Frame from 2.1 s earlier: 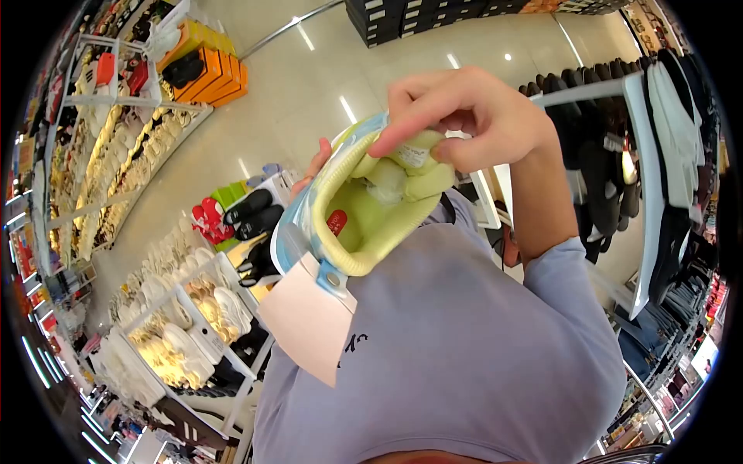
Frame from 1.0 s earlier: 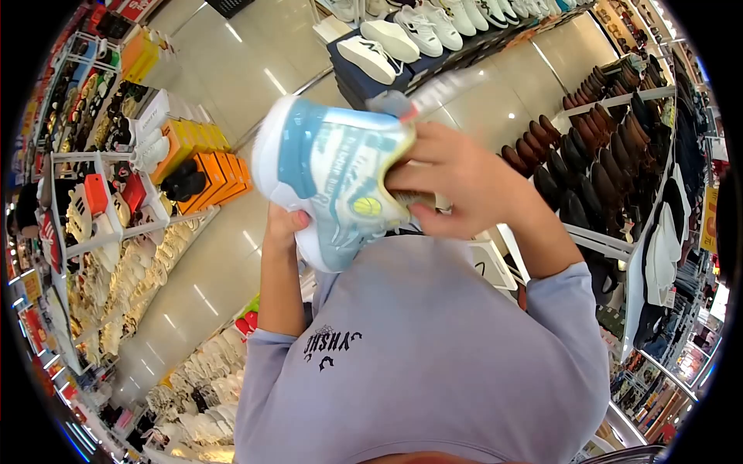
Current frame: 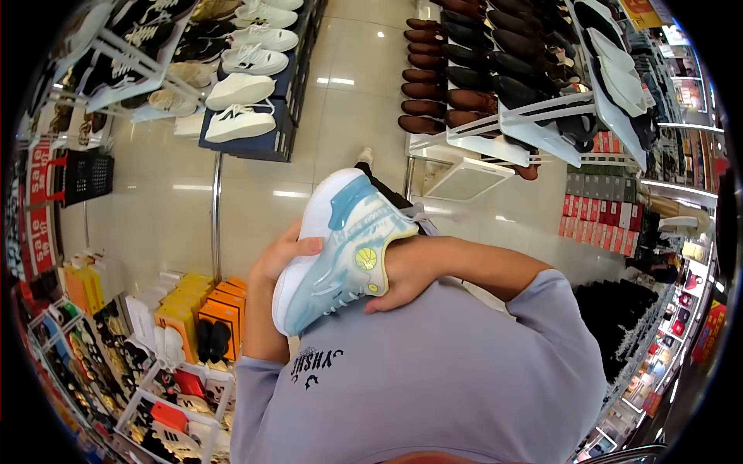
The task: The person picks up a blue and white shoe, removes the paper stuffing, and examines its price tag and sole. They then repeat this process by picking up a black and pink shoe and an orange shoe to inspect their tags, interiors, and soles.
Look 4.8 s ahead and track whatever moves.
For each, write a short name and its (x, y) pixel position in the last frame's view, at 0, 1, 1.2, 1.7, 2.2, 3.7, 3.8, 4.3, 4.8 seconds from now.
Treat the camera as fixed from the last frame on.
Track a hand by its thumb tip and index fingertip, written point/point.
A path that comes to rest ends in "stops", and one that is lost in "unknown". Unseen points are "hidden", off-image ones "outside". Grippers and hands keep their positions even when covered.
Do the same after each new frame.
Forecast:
blue and white sneaker: (339, 246) (415, 50) (420, 32) outside outside outside outside outside outside
white paper stuffing: hidden (443, 106) (448, 82) (429, 7) outside outside outside hidden hidden
left hand: (321, 243)/(335, 215) (416, 20)/(408, 51) (414, 1)/(411, 33) outside outside outside outside outside outside
right hand: (372, 309)/(352, 293) (487, 78)/(474, 60) (478, 48)/(482, 28) outside outside outside outside outside outside

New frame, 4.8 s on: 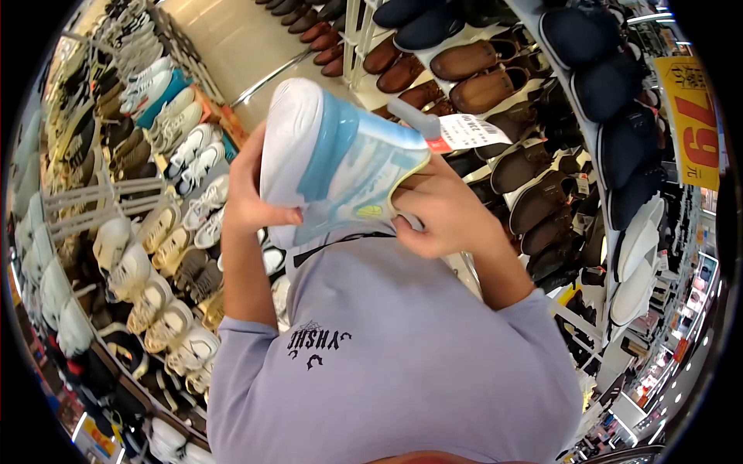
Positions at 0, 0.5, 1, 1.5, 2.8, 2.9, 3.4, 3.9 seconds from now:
blue and white sneaker: (331, 165) (315, 125) (394, 118) (477, 254) (534, 372) (540, 377) (549, 369) (578, 365)
left hand: (303, 219)/(285, 121) (284, 138)/(296, 69) (368, 141)/(396, 59) (442, 267)/(498, 217) (520, 379)/(550, 359) (526, 383)/(554, 366) (537, 377)/(560, 352) (566, 370)/(590, 357)
right hand: (413, 223)/(398, 207) (460, 130)/(442, 113) (459, 237)/(454, 215) (483, 335)/(481, 326) (529, 413)/(532, 408) (535, 413)/(537, 409) (549, 401)/(551, 394) (550, 384)/(551, 380)

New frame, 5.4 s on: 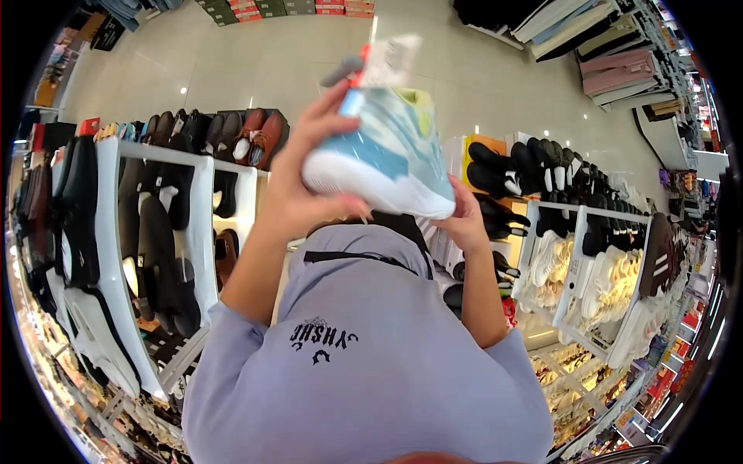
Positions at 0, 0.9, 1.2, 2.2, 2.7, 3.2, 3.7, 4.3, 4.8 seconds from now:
blue and white sneaker: (380, 157) (430, 45) (423, 32) outside outside outside outside (153, 16) (135, 19)
left hand: (359, 205)/(349, 109) outside outside outside outside outside outside (105, 29)/(110, 33) (95, 29)/(99, 29)
right hand: (431, 228)/(440, 175) (460, 50)/(447, 25) (455, 36)/(436, 14) outside outside outside outside outside outside/(125, 1)

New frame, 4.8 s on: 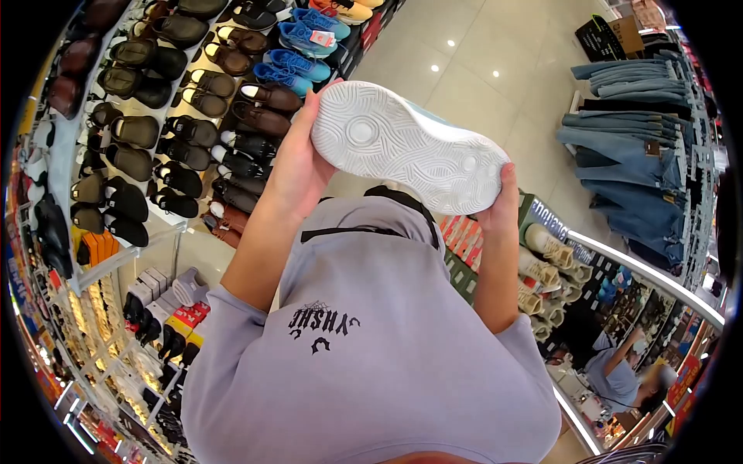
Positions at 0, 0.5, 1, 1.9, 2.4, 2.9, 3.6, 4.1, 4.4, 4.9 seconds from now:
blue and white sneaker: (409, 147) (449, 75) outside outside outside outside stops
left hand: (307, 92)/(346, 85) (348, 41)/(388, 41) outside outside (365, 22)/(370, 28) (431, 64)/(434, 70) (390, 37)/(389, 47) (387, 4)/(385, 13) outside outside
right hand: (511, 161)/(480, 144) (531, 77)/(496, 76) outside outside outside outside outside/(480, 1) outside outside outside

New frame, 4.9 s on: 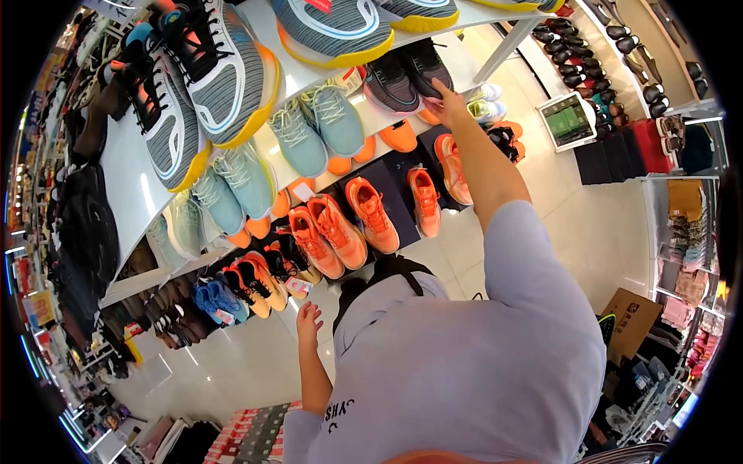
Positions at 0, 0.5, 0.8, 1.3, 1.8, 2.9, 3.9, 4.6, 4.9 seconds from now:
black and pink sneaker: (426, 70) (468, 105) (409, 231) (318, 310) (258, 421) (223, 439) (216, 462) outside outside
left hand: (312, 307)/(310, 304) (337, 329)/(340, 331) (318, 257)/(331, 231) (267, 335)/(278, 311) (252, 437)/(247, 413) (222, 452)/(218, 445) (212, 458)/(202, 448) outside outside
right hand: (434, 81)/(439, 87) (498, 158)/(481, 150) (478, 231)/(450, 215) (388, 244)/(372, 229) (286, 376)/(283, 366) (201, 393)/(207, 391) (199, 429)/(198, 427) outside/(197, 463) (191, 463)/(187, 459)

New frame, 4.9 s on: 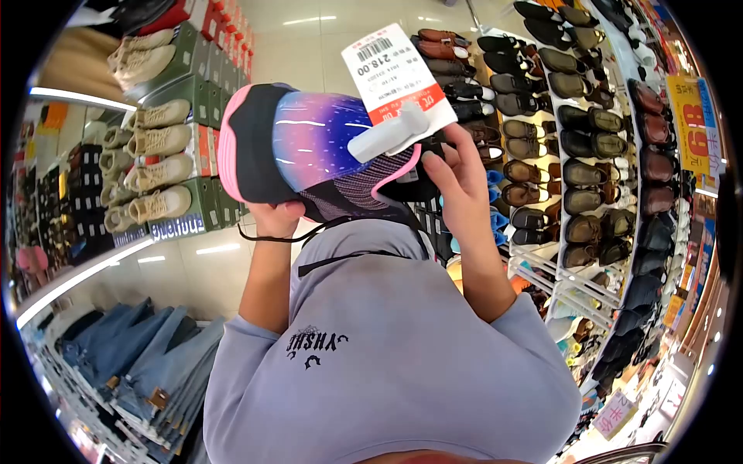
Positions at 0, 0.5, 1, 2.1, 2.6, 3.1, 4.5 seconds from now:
black and pink sneaker: (325, 157) outside outside outside outside outside outside
left hand: (292, 209)/(262, 142) outside outside outside outside outside outside
right hand: (424, 158)/(426, 122) (462, 20)/outside outside outside outside outside outside

